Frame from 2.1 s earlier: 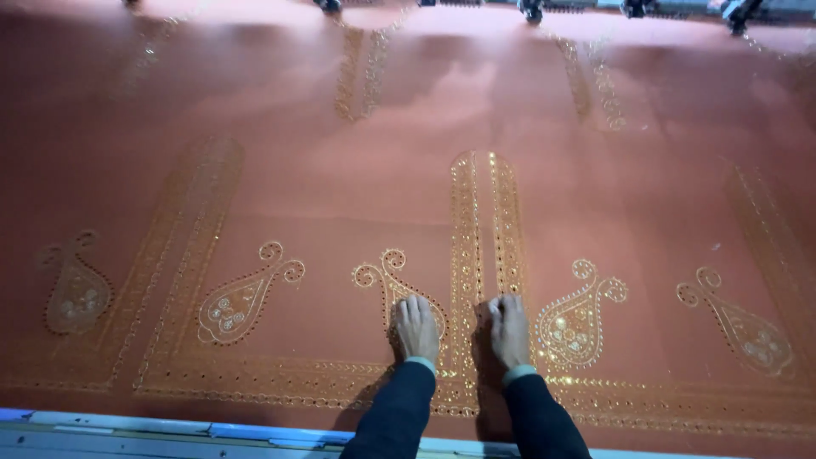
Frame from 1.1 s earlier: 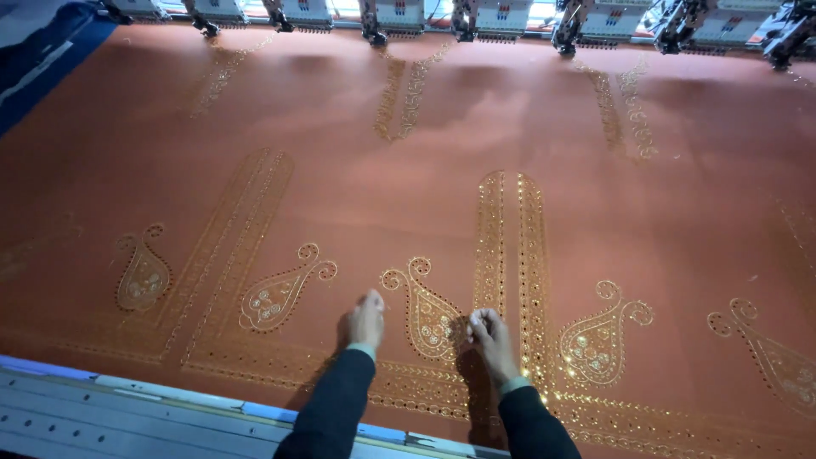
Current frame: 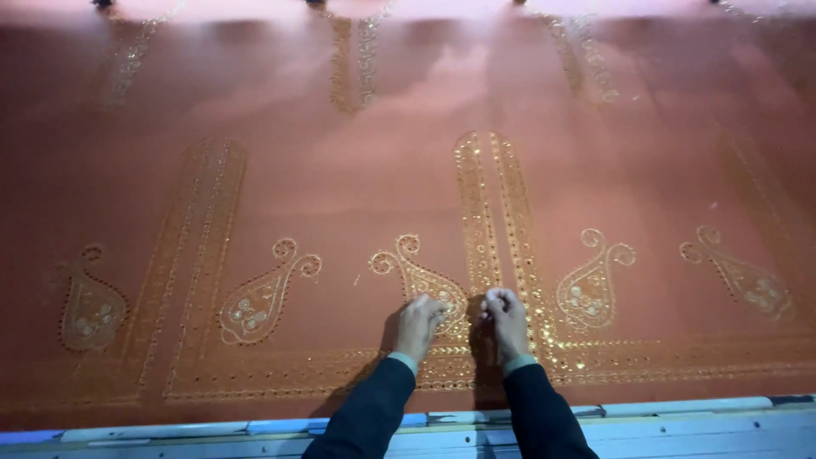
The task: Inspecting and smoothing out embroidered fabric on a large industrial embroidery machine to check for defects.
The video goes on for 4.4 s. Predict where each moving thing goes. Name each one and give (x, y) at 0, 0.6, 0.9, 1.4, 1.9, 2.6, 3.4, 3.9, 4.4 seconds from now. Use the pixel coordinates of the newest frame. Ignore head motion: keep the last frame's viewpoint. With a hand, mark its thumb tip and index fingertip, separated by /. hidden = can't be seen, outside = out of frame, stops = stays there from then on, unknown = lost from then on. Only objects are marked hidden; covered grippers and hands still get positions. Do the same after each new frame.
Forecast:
small bunch of loose thread ends: (490, 300) (490, 310) (487, 309) (489, 305) (490, 301) (495, 298) (458, 304) (447, 311) (386, 303)
left hand: (447, 316)/(446, 310) (449, 328)/(465, 315) (469, 325)/(455, 320) (445, 318)/(451, 317) (462, 316)/(461, 320) (444, 323)/(465, 313) (413, 324)/(410, 320) (393, 323)/(392, 323) (277, 314)/(285, 307)
right hand: (487, 294)/(487, 293) (483, 310)/(485, 315) (482, 305)/(486, 313) (484, 303)/(486, 309) (484, 295)/(486, 305) (488, 293)/(492, 302) (449, 306)/(450, 304) (449, 305)/(451, 305) (382, 299)/(385, 298)

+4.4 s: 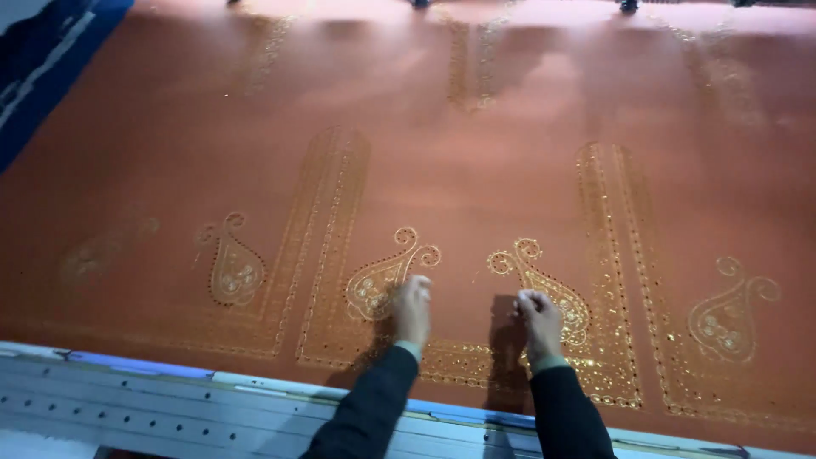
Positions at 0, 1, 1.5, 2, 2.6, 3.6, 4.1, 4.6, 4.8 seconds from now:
small bunch of loose thread ends: (523, 297) (442, 278) (445, 279) (452, 280) (450, 261) (441, 262) (439, 244) (463, 250) (466, 254)
left hand: (420, 293)/(429, 287) (383, 283)/(366, 273) (379, 287)/(375, 292) (356, 316)/(361, 295) (385, 289)/(384, 285) (394, 272)/(392, 275) (341, 281)/(345, 259) (434, 259)/(433, 258) (433, 257)/(434, 256)
right hand: (520, 293)/(521, 292) (440, 273)/(442, 276) (441, 276)/(443, 278) (449, 278)/(451, 281) (447, 257)/(449, 260) (439, 266)/(444, 269) (436, 250)/(438, 252) (461, 247)/(461, 251) (462, 248)/(464, 254)

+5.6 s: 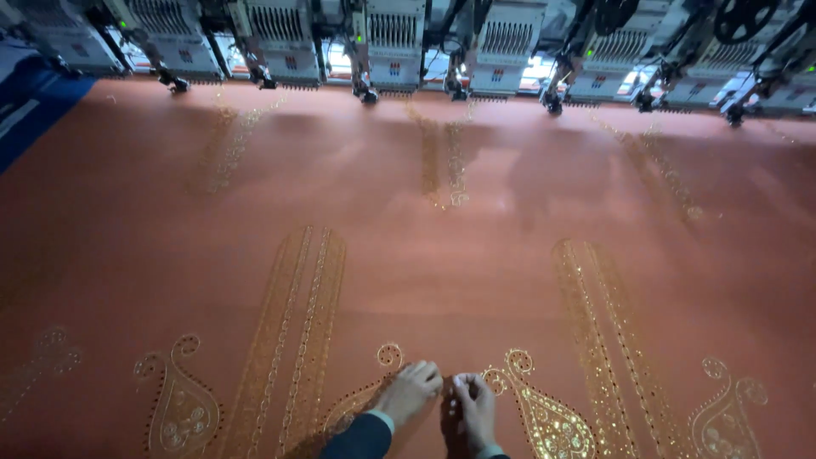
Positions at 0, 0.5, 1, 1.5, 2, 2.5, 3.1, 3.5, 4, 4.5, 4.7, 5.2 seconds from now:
small bunch of loose thread ends: (459, 381) (460, 382) (462, 389) (460, 393) (459, 386) (460, 391) (479, 417) (486, 414) (473, 408) (477, 416) (462, 408) (450, 414)
left hand: (438, 395)/(437, 388) (371, 360)/(374, 365) (407, 397)/(402, 387) (409, 400)/(390, 380) (416, 344)/(405, 338) (404, 356)/(415, 384) (433, 404)/(431, 405) (425, 388)/(426, 389) (421, 396)/(430, 397) (362, 355)/(374, 352) (389, 394)/(392, 384) (401, 431)/(400, 431)
right hand: (455, 377)/(456, 385) (457, 379)/(456, 386) (458, 386)/(458, 388) (457, 390)/(458, 392) (455, 385)/(457, 391) (458, 389)/(462, 394) (476, 414)/(478, 419) (483, 409)/(486, 415) (469, 404)/(472, 412) (473, 413)/(476, 419) (461, 404)/(462, 406) (450, 411)/(450, 412)

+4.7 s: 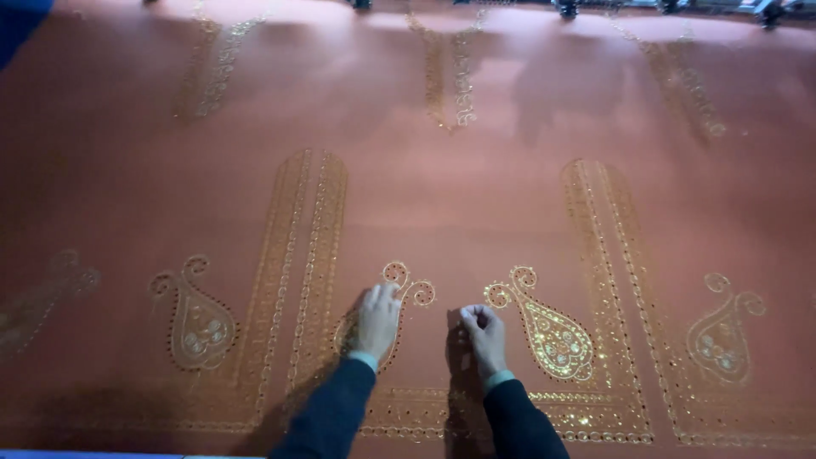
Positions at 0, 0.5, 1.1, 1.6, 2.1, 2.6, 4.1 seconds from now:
small bunch of loose thread ends: (467, 314) (455, 317) (434, 317) (435, 325) (435, 320) (435, 318) (412, 287)
left hand: (397, 299)/(399, 291) (409, 332)/(408, 332) (375, 333)/(381, 333) (397, 332)/(404, 336) (392, 299)/(394, 296) (394, 292)/(402, 290) (403, 289)/(408, 284)
right hand: (466, 309)/(467, 312) (455, 314)/(456, 316) (433, 311)/(429, 320) (435, 319)/(434, 328) (431, 318)/(434, 327) (431, 314)/(432, 324) (419, 287)/(413, 288)

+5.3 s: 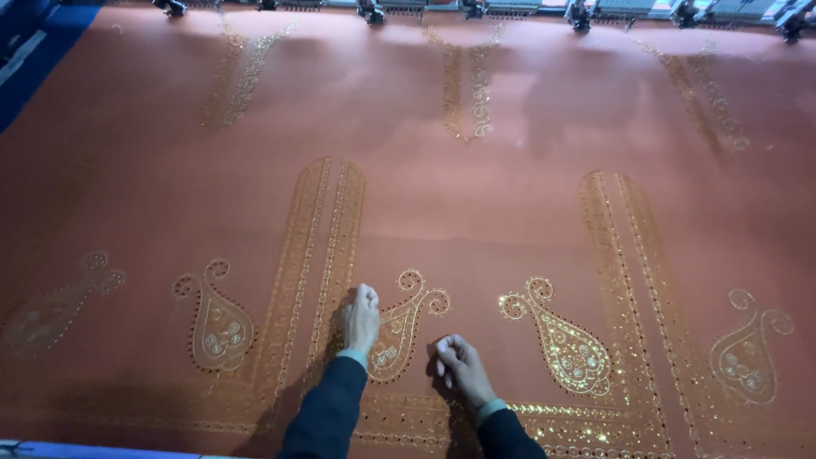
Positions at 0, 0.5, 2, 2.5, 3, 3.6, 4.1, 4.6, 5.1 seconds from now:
small bunch of loose thread ends: (442, 344) (439, 345) (467, 351) (465, 351) (459, 356) (457, 357) (455, 354) (456, 358) (459, 343)
left hand: (371, 299)/(373, 303) (383, 313)/(383, 315) (411, 359)/(419, 357) (389, 352)/(391, 333) (402, 359)/(400, 364) (349, 328)/(351, 327) (345, 324)/(352, 325) (331, 351)/(342, 352) (436, 368)/(445, 356)
right hand: (438, 344)/(439, 352) (437, 343)/(437, 353) (466, 347)/(463, 347) (465, 346)/(467, 361) (459, 350)/(463, 368) (455, 353)/(460, 371) (455, 350)/(461, 372) (455, 353)/(459, 375) (459, 343)/(459, 344)

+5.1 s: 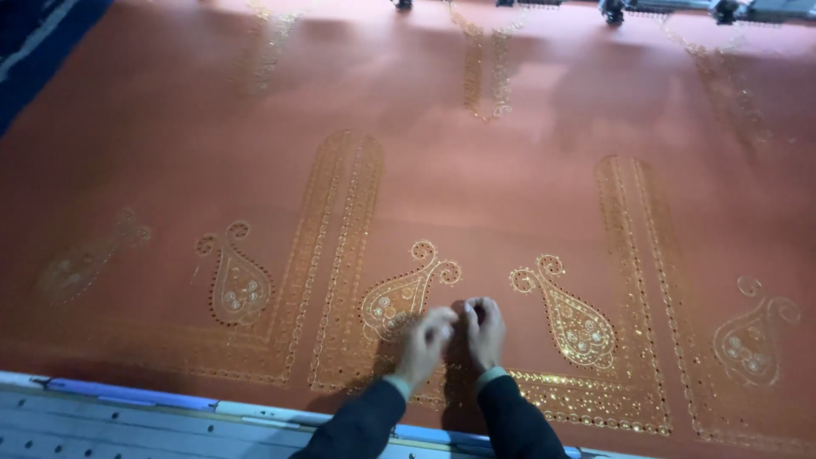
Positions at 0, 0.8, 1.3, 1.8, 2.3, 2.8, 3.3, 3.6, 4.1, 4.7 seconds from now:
small bunch of loose thread ends: (468, 306) (487, 311) (478, 305) (479, 303) (475, 309) (474, 315) (479, 321) (478, 321) (478, 295) (480, 289)
left hand: (445, 327)/(454, 316) (453, 271)/(459, 264) (451, 266)/(460, 267) (461, 266)/(457, 264) (446, 292)/(431, 299) (452, 275)/(455, 273) (447, 275)/(445, 265) (450, 272)/(452, 270) (452, 275)/(453, 268) (459, 292)/(457, 280)
right hand: (468, 306)/(468, 307) (487, 315)/(484, 309) (477, 311)/(475, 310) (480, 312)/(477, 306) (475, 316)/(472, 313) (475, 325)/(472, 318) (480, 332)/(478, 324) (480, 332)/(477, 324) (477, 305)/(480, 300) (476, 303)/(481, 292)

